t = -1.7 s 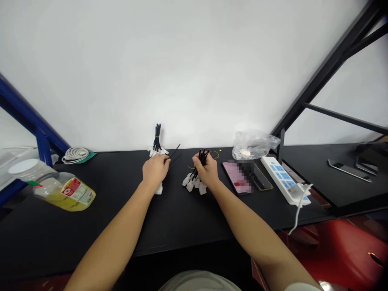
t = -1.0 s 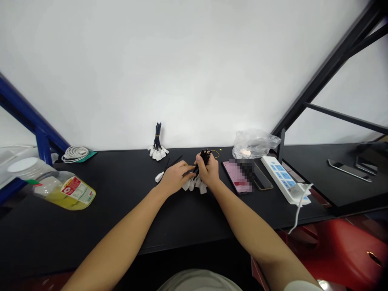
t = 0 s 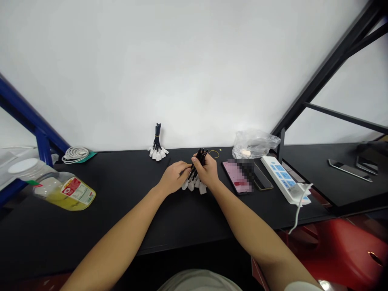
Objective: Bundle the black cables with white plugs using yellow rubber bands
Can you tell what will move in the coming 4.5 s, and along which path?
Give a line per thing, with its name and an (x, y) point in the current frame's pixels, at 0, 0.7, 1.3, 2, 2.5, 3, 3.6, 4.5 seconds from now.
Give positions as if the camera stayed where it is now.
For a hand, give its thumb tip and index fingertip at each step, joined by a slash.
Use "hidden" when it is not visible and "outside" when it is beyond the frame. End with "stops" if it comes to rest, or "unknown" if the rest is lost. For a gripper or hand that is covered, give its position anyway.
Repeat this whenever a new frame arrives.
bundle of black cables with white plugs: (197, 171) (196, 172) (196, 171) (195, 173) (190, 171) (186, 172) (179, 171) (179, 173)
yellow rubber band: (191, 167) (191, 167) (191, 167) (191, 167) (191, 167) (191, 167) (200, 165) (200, 165)
black cable with white plug: hidden (170, 176) (189, 170) hidden hidden hidden hidden hidden
left hand: (190, 169)/(195, 168) (170, 174)/(168, 174) (188, 171)/(187, 172) (198, 187)/(196, 160) (193, 181)/(198, 164) (196, 170)/(195, 168) (187, 160)/(184, 167) (189, 162)/(186, 167)
right hand: (194, 158)/(194, 157) (194, 158)/(194, 157) (194, 159)/(192, 155) (187, 165)/(190, 168) (180, 167)/(185, 169) (208, 149)/(205, 149) (201, 166)/(203, 168) (201, 166)/(202, 167)

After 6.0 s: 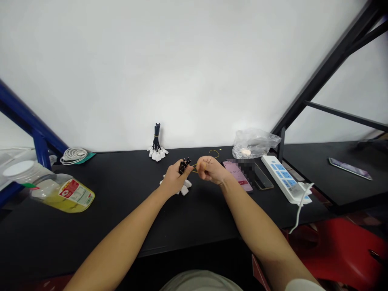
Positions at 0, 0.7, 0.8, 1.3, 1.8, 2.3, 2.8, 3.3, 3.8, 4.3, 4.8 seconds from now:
yellow rubber band: (195, 168) (192, 160) (193, 159) (190, 170) (182, 174) (186, 167) (182, 172) (182, 173) (189, 161) (192, 159) (189, 165)
left hand: (192, 166)/(187, 172) (191, 169)/(188, 172) (192, 170)/(189, 173) (190, 174)/(194, 169) (187, 161)/(184, 165) (188, 161)/(184, 167) (184, 160)/(181, 165) (182, 159)/(179, 163) (185, 161)/(183, 167) (192, 166)/(189, 171) (192, 171)/(193, 163)
right hand: (200, 163)/(197, 169) (193, 159)/(192, 154) (193, 158)/(194, 156) (180, 183)/(188, 168) (176, 186)/(179, 175) (189, 161)/(192, 173) (181, 171)/(185, 177) (178, 179)/(186, 185) (203, 151)/(201, 160) (196, 155)/(193, 151) (183, 169)/(187, 164)

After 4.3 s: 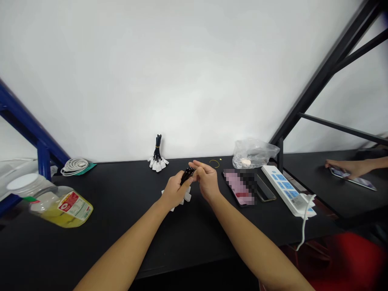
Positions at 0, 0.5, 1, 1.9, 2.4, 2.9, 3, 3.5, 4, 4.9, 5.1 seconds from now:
bundle of black cables with white plugs: (184, 183) (188, 181) (186, 181) (187, 183) (189, 184) (189, 185) (189, 185) (188, 185) (184, 185) (190, 187) (191, 189)
yellow rubber band: (192, 171) (190, 176) (188, 176) (192, 173) (197, 171) (194, 176) (193, 176) (191, 176) (193, 176) (198, 172) (201, 170)
left hand: (192, 177)/(189, 182) (192, 182)/(193, 174) (191, 178)/(191, 173) (193, 177)/(192, 183) (195, 181)/(194, 183) (194, 184)/(194, 183) (192, 184)/(193, 177) (192, 179)/(193, 172) (190, 173)/(188, 175) (196, 181)/(196, 182) (196, 181)/(195, 183)
right hand: (196, 166)/(193, 162) (184, 180)/(187, 175) (187, 179)/(192, 177) (194, 169)/(195, 169) (202, 170)/(196, 163) (184, 181)/(188, 173) (184, 181)/(189, 171) (186, 181)/(193, 173) (197, 169)/(198, 164) (203, 166)/(201, 153) (202, 170)/(201, 149)

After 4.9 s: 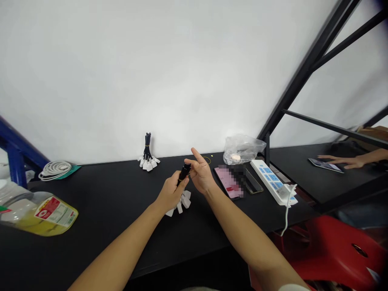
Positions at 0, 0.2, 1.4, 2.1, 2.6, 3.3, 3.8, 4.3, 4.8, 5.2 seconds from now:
bundle of black cables with white plugs: (181, 184) (182, 185) (182, 185) (180, 184) (190, 174) (184, 154) stops
bundle of black cables with white plugs: (148, 153) (148, 153) (148, 153) (148, 153) (148, 153) (147, 152) (161, 160) (176, 187) (176, 192) (173, 198)
yellow rubber band: (188, 168) (191, 166) hidden hidden (193, 165) (187, 147) stops
yellow rubber band: (147, 145) (147, 145) (147, 145) (147, 145) (147, 145) (147, 146) (159, 149) (178, 170) (180, 175) (181, 175)
left hand: (187, 178)/(187, 179) (187, 178)/(187, 180) (186, 178)/(187, 169) (183, 179)/(184, 180) (175, 172)/(177, 170) (156, 162)/(142, 153) (161, 154)/(163, 153) (179, 176)/(183, 170) (180, 189)/(186, 170) (180, 189)/(182, 173)
right hand: (193, 163)/(191, 149) (192, 167)/(191, 146) (182, 172)/(182, 169) (181, 171)/(181, 168) (194, 156)/(195, 155) (190, 148)/(196, 139) (183, 169)/(181, 163) (181, 175)/(177, 174) (184, 179)/(184, 181) (187, 172)/(188, 174)

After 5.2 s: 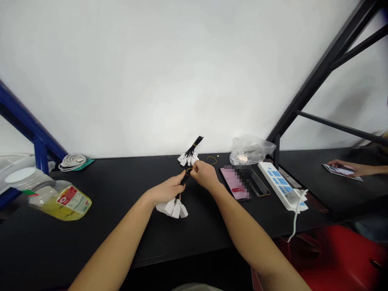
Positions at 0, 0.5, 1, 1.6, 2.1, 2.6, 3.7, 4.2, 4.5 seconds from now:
bundle of black cables with white plugs: (178, 194) (174, 192) (166, 176) (159, 176) (149, 176) stops
yellow rubber band: (187, 173) (188, 172) (192, 178) (191, 182) (191, 182) (191, 182) (191, 182) hidden hidden
black cable with white plug: hidden hidden hidden hidden hidden hidden hidden (134, 182) (138, 154)
left hand: (185, 186)/(188, 171) (184, 190)/(194, 175) (170, 171)/(173, 163) (161, 166)/(160, 165) (152, 168)/(150, 168) (147, 167)/(141, 172) (165, 161)/(162, 161) (146, 173)/(145, 175) (140, 156)/(140, 156)
right hand: (193, 170)/(194, 172) (196, 167)/(197, 169) (196, 178)/(197, 180) (198, 183)/(192, 179) (197, 182)/(192, 182) (192, 183)/(191, 181) (188, 170)/(193, 176) (186, 174)/(187, 177) (185, 174)/(188, 179)

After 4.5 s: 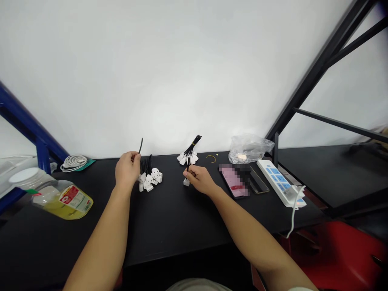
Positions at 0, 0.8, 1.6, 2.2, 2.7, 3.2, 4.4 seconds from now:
left hand: (140, 156)/(140, 156) (148, 158)/(147, 158) (186, 178)/(184, 180) (145, 173)/(143, 173) (179, 169)/(178, 169) (190, 180)/(184, 179) (164, 159)/(163, 159)

